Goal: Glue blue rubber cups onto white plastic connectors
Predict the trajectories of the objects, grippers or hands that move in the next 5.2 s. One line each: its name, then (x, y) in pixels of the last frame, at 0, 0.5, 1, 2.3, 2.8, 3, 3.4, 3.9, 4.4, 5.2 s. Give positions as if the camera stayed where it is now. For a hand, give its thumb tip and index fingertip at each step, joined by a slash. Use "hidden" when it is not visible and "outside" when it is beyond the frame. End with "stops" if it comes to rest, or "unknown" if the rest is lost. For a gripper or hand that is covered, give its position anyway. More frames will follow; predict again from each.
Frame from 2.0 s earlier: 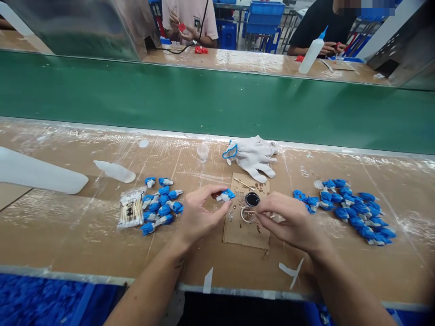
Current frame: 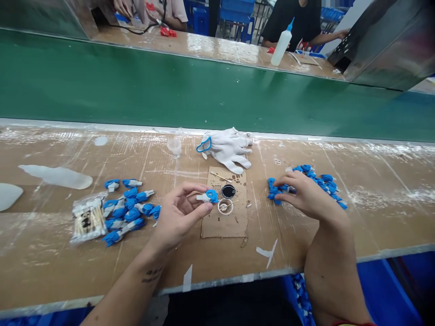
thin wooden glue swab: (228, 208) (228, 208) (228, 208) (228, 208) (228, 206) (227, 205) (219, 212) (245, 192) (245, 195) (239, 198)
blue and white connector: (209, 197) (210, 197) (222, 209) hidden hidden hidden hidden hidden hidden hidden
blue rubber cup: hidden (270, 184) (229, 207) hidden hidden hidden hidden hidden hidden hidden
blue and white connector: hidden hidden hidden hidden (156, 183) (187, 184) (197, 191) (202, 191) (200, 190) (213, 197)
blue and white connector: (157, 221) (157, 221) (157, 221) (171, 209) (179, 207) stops
left hand: (213, 203)/(206, 192) (216, 205)/(209, 191) (228, 219)/(224, 210) (163, 208)/(167, 207) (167, 184)/(165, 174) (187, 183)/(192, 178) (208, 201)/(193, 189) (200, 190)/(195, 192) (209, 196)/(198, 179) (222, 204)/(212, 193)
right hand: (271, 194)/(270, 190) (270, 189)/(265, 192) (233, 214)/(232, 219) (329, 163)/(323, 159) (238, 201)/(231, 203) (234, 199)/(234, 201) (224, 212)/(222, 218) (257, 190)/(267, 191) (258, 192)/(270, 195) (253, 195)/(263, 197)

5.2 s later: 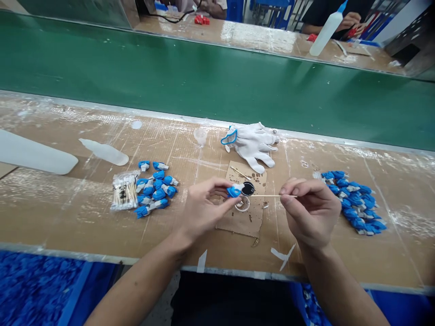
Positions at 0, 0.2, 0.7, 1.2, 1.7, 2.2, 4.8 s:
thin wooden glue swab: (266, 196) (261, 197) (258, 200) (245, 209) stops
blue and white connector: (235, 190) (243, 197) (243, 198) (233, 190) (225, 182) (246, 199) (364, 198)
blue rubber cup: hidden hidden hidden hidden (295, 190) (260, 211) hidden
left hand: (243, 198)/(234, 186) (251, 207)/(243, 196) (250, 208)/(241, 198) (237, 200)/(230, 187) (228, 190)/(223, 174) (249, 206)/(245, 191) (199, 193)/(205, 192)
right hand: (281, 194)/(293, 198) (274, 197)/(288, 201) (266, 199)/(276, 206) (253, 217)/(250, 214) (292, 193)/(288, 193) (260, 212)/(261, 212) (352, 184)/(357, 178)

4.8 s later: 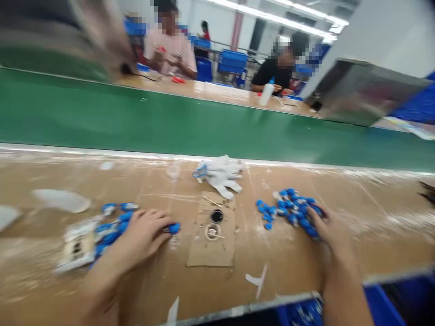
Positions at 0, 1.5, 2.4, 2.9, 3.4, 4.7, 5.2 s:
thin wooden glue swab: (216, 235) (214, 233) (217, 226) (226, 232) (220, 234) stops
blue and white connector: (173, 228) (187, 212) (203, 225) (199, 222) (181, 208) (208, 239) (251, 212)
blue rubber cup: hidden hidden hidden hidden hidden (218, 239) (265, 212)
left hand: (174, 230)/(181, 227) (197, 219)/(189, 208) (211, 230)/(206, 226) (209, 229)/(204, 217) (184, 212)/(183, 192) (211, 242)/(217, 242) (171, 214)/(170, 212)
right hand: (304, 201)/(307, 196) (217, 231)/(216, 235) (226, 225)/(231, 229) (234, 228)/(237, 232) (274, 204)/(273, 204) (217, 245)/(225, 240) (255, 218)/(255, 204)

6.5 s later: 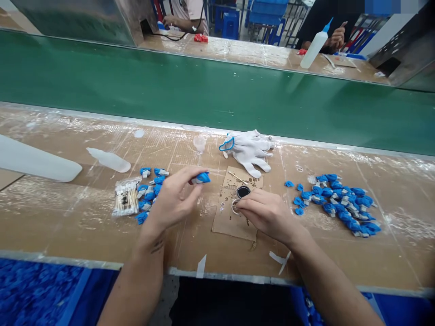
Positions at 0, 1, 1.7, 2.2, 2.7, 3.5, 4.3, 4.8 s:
thin wooden glue swab: (238, 207) (252, 204) (244, 210) stops
blue and white connector: (200, 178) (235, 205) (222, 195) (224, 198) (238, 208) (237, 212) hidden hidden
blue rubber cup: (289, 184) (289, 184) (289, 184) (291, 180) (253, 208) (244, 212) hidden hidden
left hand: (201, 183)/(208, 173) (238, 210)/(242, 201) (222, 201)/(227, 188) (227, 203)/(229, 192) (242, 215)/(248, 203) (243, 221)/(249, 209) (189, 177)/(182, 158) (167, 167)/(169, 162)
right hand: (243, 205)/(237, 212) (259, 204)/(266, 208) (294, 192)/(292, 187) (288, 180)/(284, 181) (260, 211)/(256, 212) (249, 232)/(251, 196) unknown

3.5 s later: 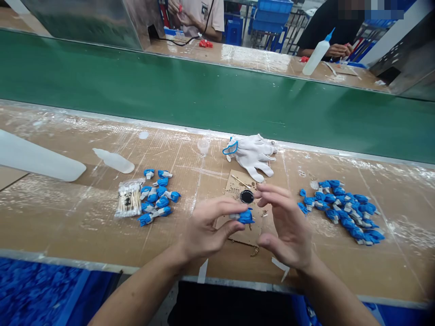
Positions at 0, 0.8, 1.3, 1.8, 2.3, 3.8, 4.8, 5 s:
thin wooden glue swab: (247, 214) (247, 214) (247, 214) (246, 216) (257, 203) (247, 213) stops
blue and white connector: (164, 174) (168, 171) (170, 169) (212, 183) (228, 196) (229, 195) (246, 212) (250, 216)
blue rubber cup: hidden hidden hidden hidden hidden (302, 193) (252, 210) (254, 215)
left hand: (248, 226)/(254, 213) (193, 179)/(186, 161) (171, 169)/(173, 164) (216, 184)/(212, 171) (232, 202)/(231, 190) (230, 201)/(227, 192) (249, 224)/(251, 211) (251, 229)/(250, 219)

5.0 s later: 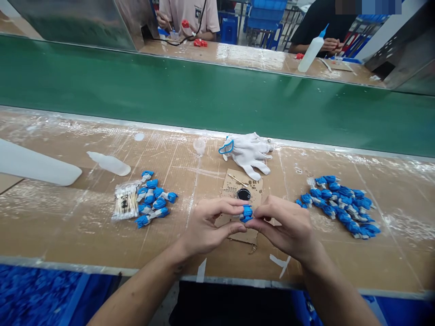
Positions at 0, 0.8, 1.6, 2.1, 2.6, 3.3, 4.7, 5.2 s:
thin wooden glue swab: (244, 211) (244, 211) (244, 211) (244, 211) (244, 211) (238, 209) (241, 202) (241, 213)
blue and white connector: (245, 214) (248, 228) (250, 229) hidden hidden hidden hidden hidden
blue rubber cup: (249, 213) (252, 229) (256, 231) hidden hidden hidden hidden hidden
pair of blue and white connectors: hidden hidden hidden hidden hidden (190, 171) (223, 205) (215, 197)
left hand: (247, 227)/(246, 218) (250, 246)/(256, 236) (245, 236)/(245, 239) (176, 199)/(170, 175) (184, 199)/(180, 196) (190, 163)/(194, 160) (238, 209)/(235, 198) (229, 202)/(224, 187)
right hand: (246, 223)/(255, 223) (243, 243)/(260, 234) (243, 243)/(241, 217) unknown

